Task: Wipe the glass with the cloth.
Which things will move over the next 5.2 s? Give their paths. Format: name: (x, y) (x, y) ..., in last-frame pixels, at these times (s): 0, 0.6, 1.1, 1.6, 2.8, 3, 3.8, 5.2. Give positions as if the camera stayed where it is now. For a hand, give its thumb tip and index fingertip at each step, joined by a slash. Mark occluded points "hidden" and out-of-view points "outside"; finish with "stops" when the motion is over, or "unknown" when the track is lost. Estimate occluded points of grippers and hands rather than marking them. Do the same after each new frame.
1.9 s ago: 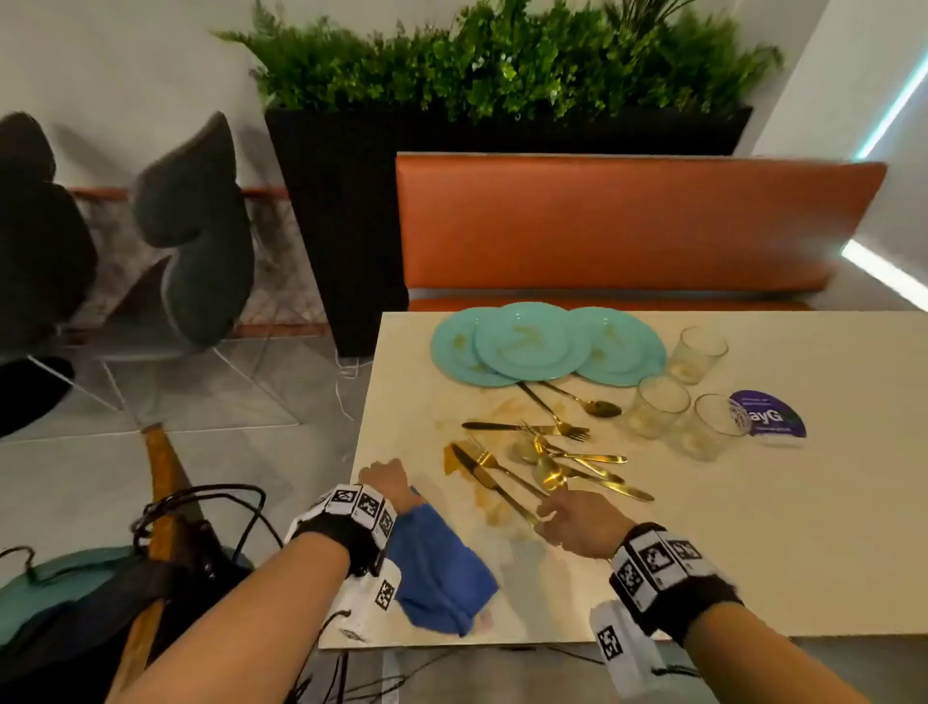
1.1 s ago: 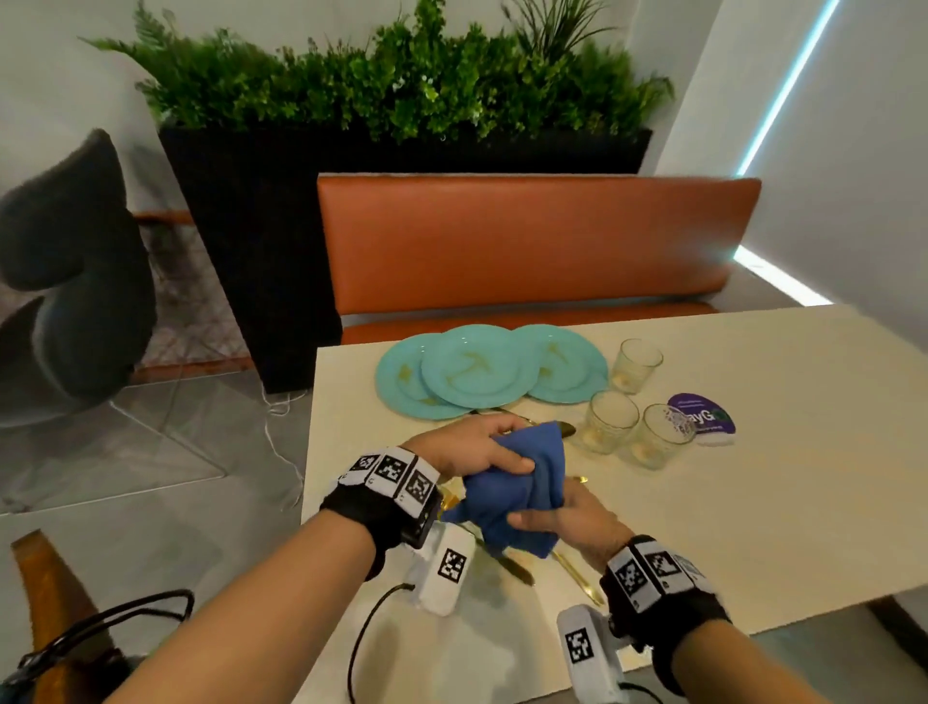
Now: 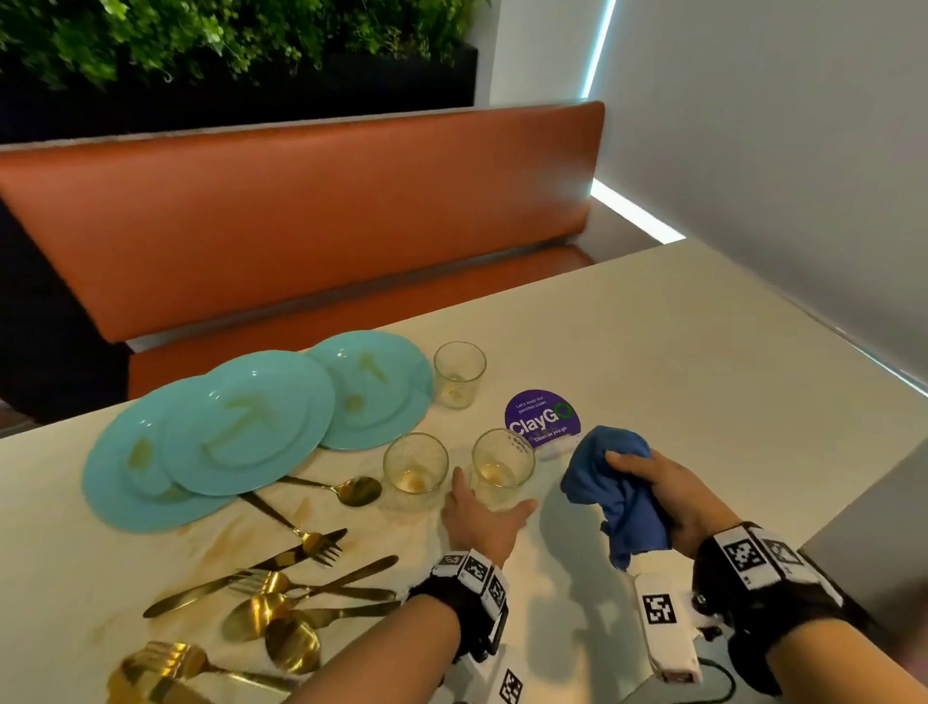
blue cloth: (615, 488) (582, 443) (452, 584) (222, 701) (300, 624) outside (87, 684) (295, 583)
clear drinking glass: (502, 466) (545, 461) (437, 527) (252, 608) (212, 659) (197, 661) (106, 618) (17, 510)
left hand: (535, 499)/(454, 469) (588, 474)/(579, 444) (444, 562)/(461, 468) (250, 647)/(293, 539) outside/(253, 602) (206, 687)/(237, 587) (136, 640)/(128, 547) (145, 545)/(32, 518)
right hand: (605, 458)/(601, 456) (584, 500)/(569, 487) (437, 603)/(430, 579) outside/(179, 655) outside/(220, 667) outside (68, 690)/(58, 670) (287, 531)/(272, 557)

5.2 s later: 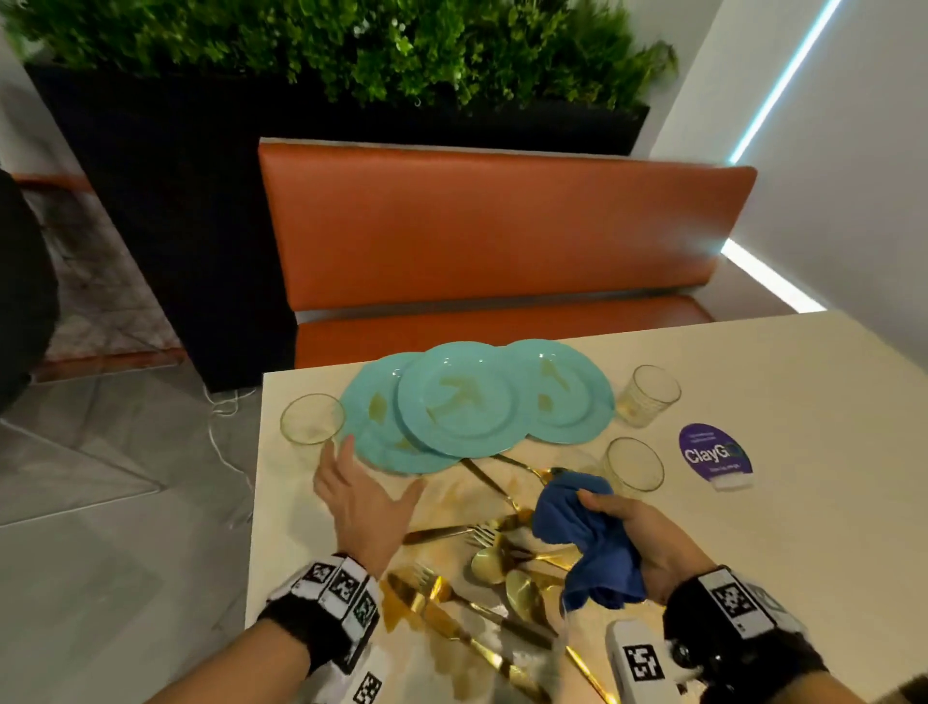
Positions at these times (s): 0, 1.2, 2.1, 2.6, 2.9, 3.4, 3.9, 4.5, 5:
blue cloth: (589, 537) (781, 481) (606, 570) (569, 568) (587, 536) (554, 623) (492, 555) (502, 532) (555, 526)
clear drinking glass: (631, 467) (711, 475) (600, 512) (567, 488) (562, 525) (553, 531) (437, 519) (332, 503) (325, 488)
left hand: (426, 481)/(347, 439) (748, 507)/(724, 436) (608, 538)/(606, 468) (586, 481)/(559, 437) (550, 571)/(579, 475) (557, 563)/(562, 490) (463, 564)/(451, 479) (369, 547)/(322, 486) (384, 504)/(266, 462)
right hand: (577, 493)/(566, 512) (759, 485)/(784, 498) (581, 582)/(561, 558) (533, 528)/(546, 519) (559, 569)/(522, 530) (524, 617)/(511, 585) (502, 577)/(458, 529) (503, 522)/(488, 519) (550, 508)/(544, 517)

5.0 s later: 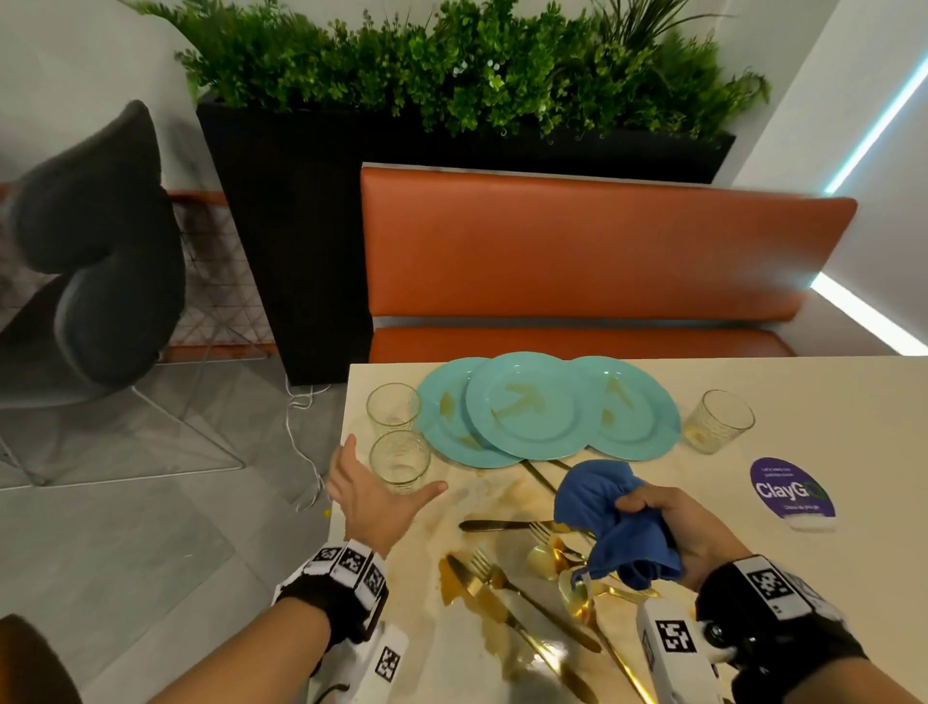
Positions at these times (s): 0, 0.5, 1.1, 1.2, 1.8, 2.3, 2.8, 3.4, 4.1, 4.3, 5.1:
blue cloth: (613, 521) (813, 482) (871, 465) (866, 465) (873, 514) (824, 592) (693, 657) (658, 627) (594, 616) (580, 642) (552, 568)
clear drinking glass: (716, 421) (716, 421) (712, 418) (720, 422) (870, 461) (785, 521) (694, 562) (651, 552) (599, 568) (552, 570) (391, 544)
left hand: (452, 484)/(354, 434) (700, 454)/(653, 400) (741, 444)/(680, 397) (742, 447)/(698, 402) (882, 468)/(862, 429) (771, 523)/(793, 490) (688, 574)/(702, 532) (646, 591)/(675, 519) (593, 636)/(614, 550) (571, 621)/(558, 550) (434, 586)/(383, 514)
right hand: (610, 503)/(603, 511) (833, 463)/(770, 466) (867, 432)/(833, 437) (858, 437)/(833, 438) (830, 484)/(857, 475) (828, 594)/(774, 531) (686, 632)/(678, 589) (638, 653)/(646, 631) (605, 650)/(599, 645) (555, 634)/(541, 616) (556, 539)/(536, 539)

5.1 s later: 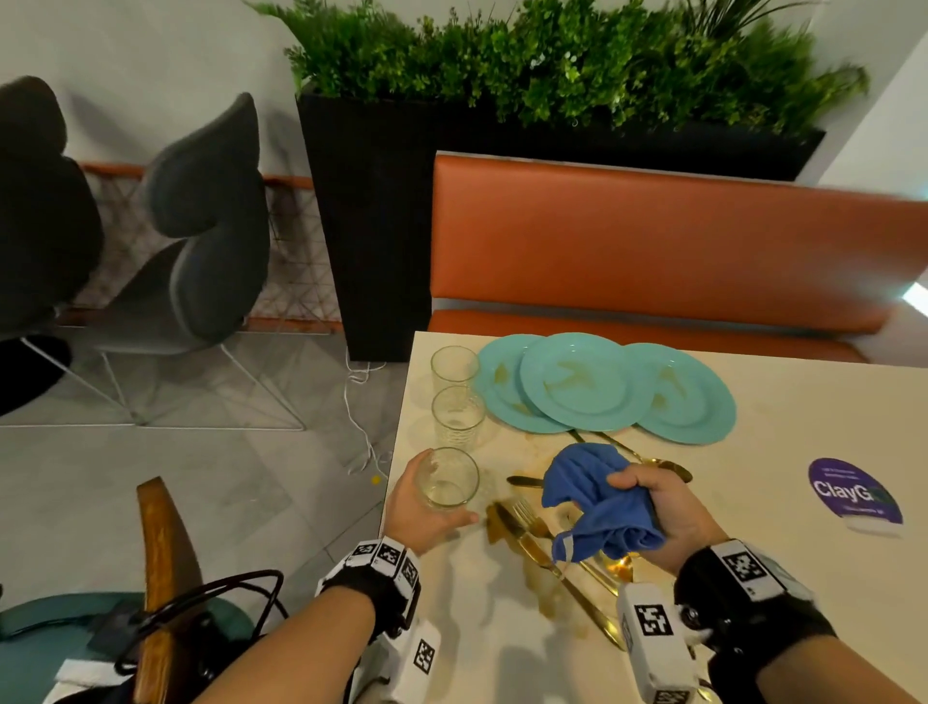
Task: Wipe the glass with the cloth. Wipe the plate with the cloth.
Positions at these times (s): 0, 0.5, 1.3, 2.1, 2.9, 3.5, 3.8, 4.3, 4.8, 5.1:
blue cloth: (597, 502) (656, 518) (802, 465) (791, 410) (736, 463) outside (889, 484) (910, 493) (895, 462) (779, 431)
turquoise plate: (586, 382) (586, 382) (586, 382) (609, 352) (724, 407) (852, 424) (881, 416) (887, 435) (853, 420) (830, 397)
left hand: (484, 518)/(441, 455) (498, 492)/(410, 431) (588, 402)/(588, 419) (587, 360)/(577, 350) (636, 346)/(641, 343) (762, 344)/(777, 344) (800, 337)/(819, 341) (813, 353)/(815, 353) (777, 330)/(795, 334) (763, 303)/(792, 319)
right hand: (603, 475)/(583, 479) (661, 469)/(628, 478) (805, 418)/(775, 426) (782, 391)/(775, 389) (759, 518)/(730, 490) outside/(927, 422) (922, 520)/(871, 502) outside/(889, 491) (918, 475)/(864, 464) (794, 457)/(757, 429)

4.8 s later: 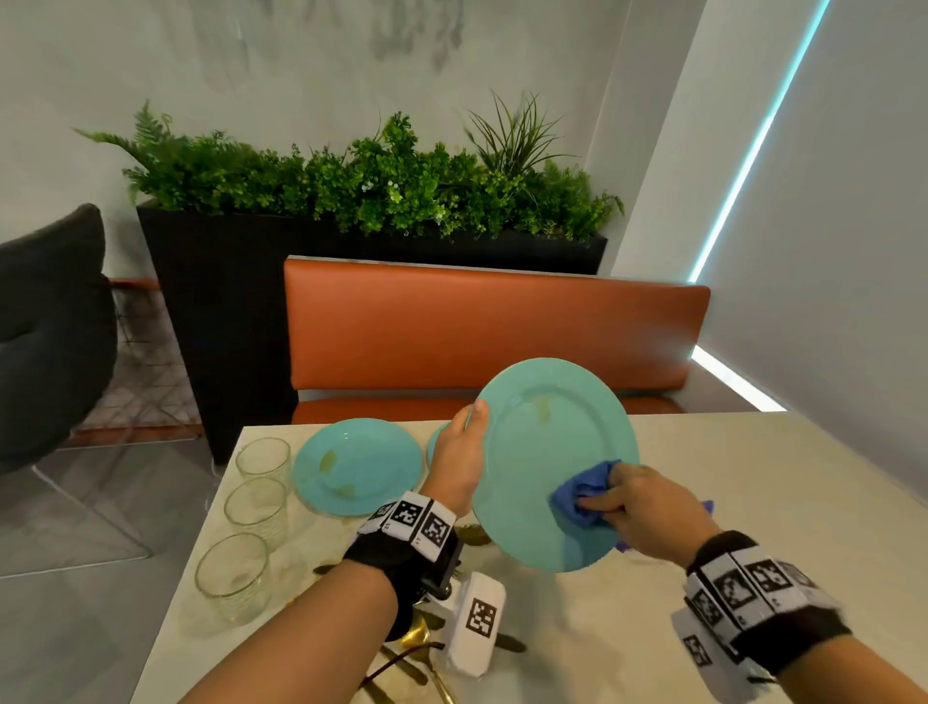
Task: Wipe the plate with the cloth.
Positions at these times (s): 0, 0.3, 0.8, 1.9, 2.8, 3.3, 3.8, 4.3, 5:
blue cloth: (584, 494) (489, 480) (479, 497) (586, 542) (628, 410) (531, 424) (498, 505) (582, 501) (662, 573)
turquoise plate: (552, 463) (521, 444) (507, 452) (583, 484) (629, 508) (570, 493) (544, 480) (603, 553) outside
left hand: (477, 397)/(496, 398) (457, 376)/(483, 387) (443, 388)/(467, 398) (518, 409)/(541, 418) (552, 425)/(575, 430) (497, 416)/(523, 418) (466, 408)/(496, 422) (543, 459)/(558, 478) (568, 590)/(560, 616)
right hand: (596, 502)/(568, 499) (497, 501)/(477, 481) (483, 519)/(465, 506) (599, 559)/(568, 549) (609, 448)/(602, 412) (522, 461)/(509, 429) (489, 540)/(464, 516) (570, 539)/(551, 507) (673, 582)/(655, 553)

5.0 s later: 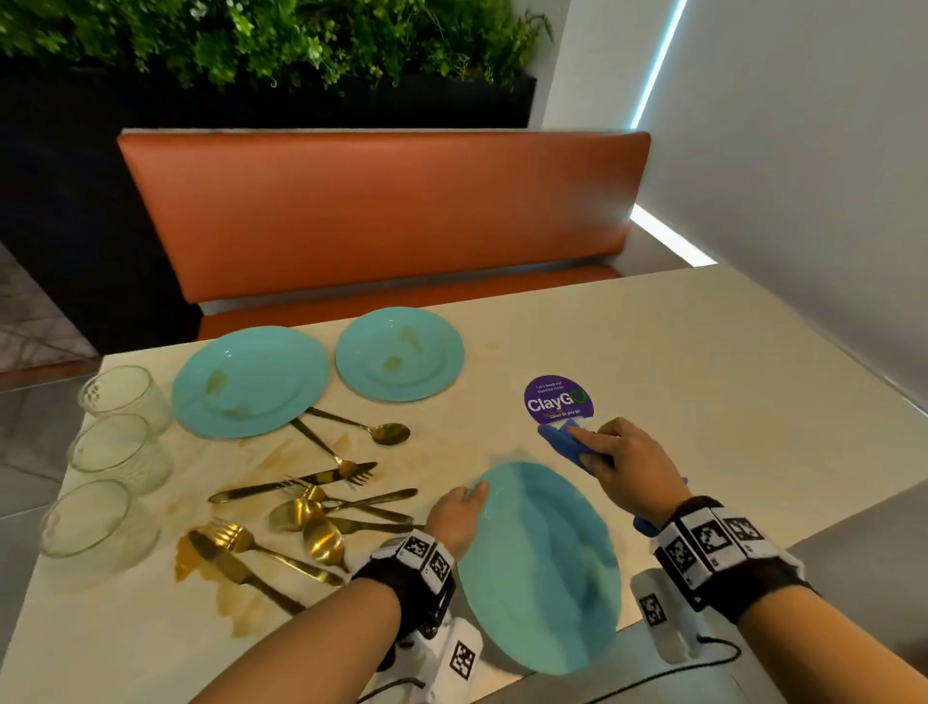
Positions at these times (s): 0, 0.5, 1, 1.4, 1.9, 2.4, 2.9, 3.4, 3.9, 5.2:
blue cloth: (574, 447) (535, 459) (493, 405) (491, 406) (554, 334) (552, 380) (553, 349) (480, 303) (414, 273) (439, 430)
turquoise plate: (538, 566) (527, 547) stops
turquoise plate: (399, 353) (399, 353) (399, 353) (397, 343) (459, 327) (514, 347) (488, 361) (414, 356) (365, 347) (439, 367)
left hand: (483, 476)/(480, 498) (472, 481)/(457, 467) (374, 381)/(375, 383) (373, 361)/(374, 363) (368, 297)/(381, 294) (416, 301)/(443, 299) (380, 297)/(410, 297) (292, 272)/(324, 281) (229, 254)/(262, 258) (334, 273)/(361, 281)
right hand: (584, 454)/(568, 428) (537, 459)/(528, 438) (497, 406)/(503, 403) (491, 403)/(503, 406) (551, 336)/(559, 328) (563, 407)/(546, 390) (562, 375)/(539, 361) (483, 355)/(463, 329) (406, 335)/(391, 306) (458, 458)/(420, 453)

